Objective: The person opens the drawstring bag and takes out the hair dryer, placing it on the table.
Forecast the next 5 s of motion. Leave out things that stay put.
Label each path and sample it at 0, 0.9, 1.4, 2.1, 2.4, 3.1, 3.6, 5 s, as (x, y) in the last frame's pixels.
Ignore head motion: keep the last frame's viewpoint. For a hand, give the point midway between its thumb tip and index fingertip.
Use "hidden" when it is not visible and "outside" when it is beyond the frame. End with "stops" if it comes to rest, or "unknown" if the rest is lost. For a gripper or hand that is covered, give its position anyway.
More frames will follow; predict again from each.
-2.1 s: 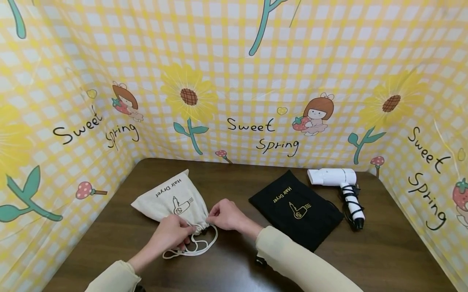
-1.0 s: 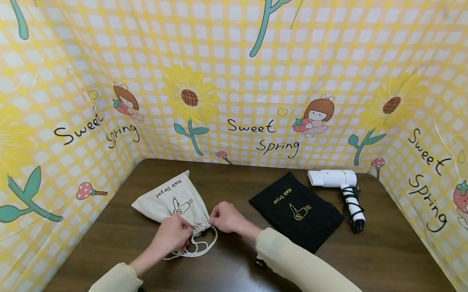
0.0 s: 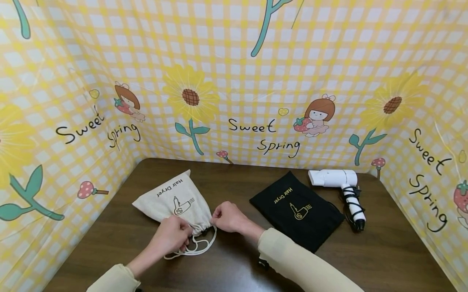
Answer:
left hand: (183, 233) (182, 234) (182, 234) (180, 234) (178, 234) (177, 234) (176, 235) (172, 237)

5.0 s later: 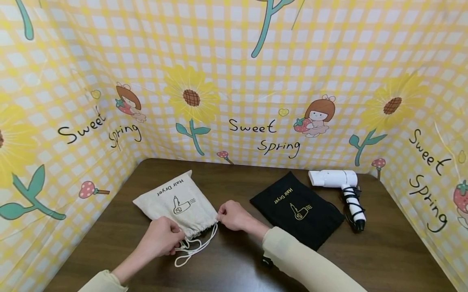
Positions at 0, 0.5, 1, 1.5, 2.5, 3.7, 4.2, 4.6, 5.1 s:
left hand: (172, 237) (170, 237) (169, 238) (168, 239) (166, 240) (164, 241) (169, 245) (170, 243) (163, 240)

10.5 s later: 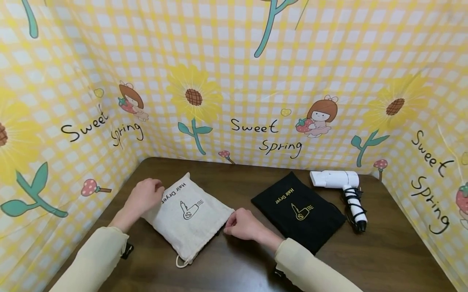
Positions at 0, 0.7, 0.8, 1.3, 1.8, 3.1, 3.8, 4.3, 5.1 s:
beige drawstring bag: (187, 216) (188, 218) (188, 219) (186, 224) (186, 229) stops
left hand: (157, 186) (150, 199) (150, 201) (144, 213) (144, 217) (144, 213) (151, 212) stops
right hand: (219, 230) (219, 230) (220, 230) (222, 231) (222, 232) (223, 232) (223, 232) (224, 234) (228, 234)

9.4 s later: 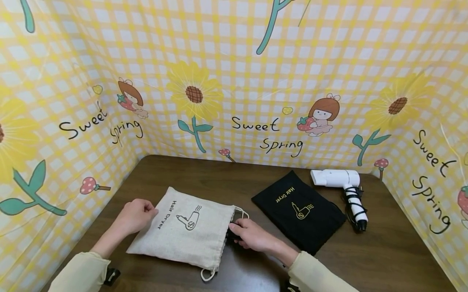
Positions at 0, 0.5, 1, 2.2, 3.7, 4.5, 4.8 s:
right hand: (224, 228) (226, 229) (228, 230) (231, 231) (236, 233) (239, 233) (240, 233)

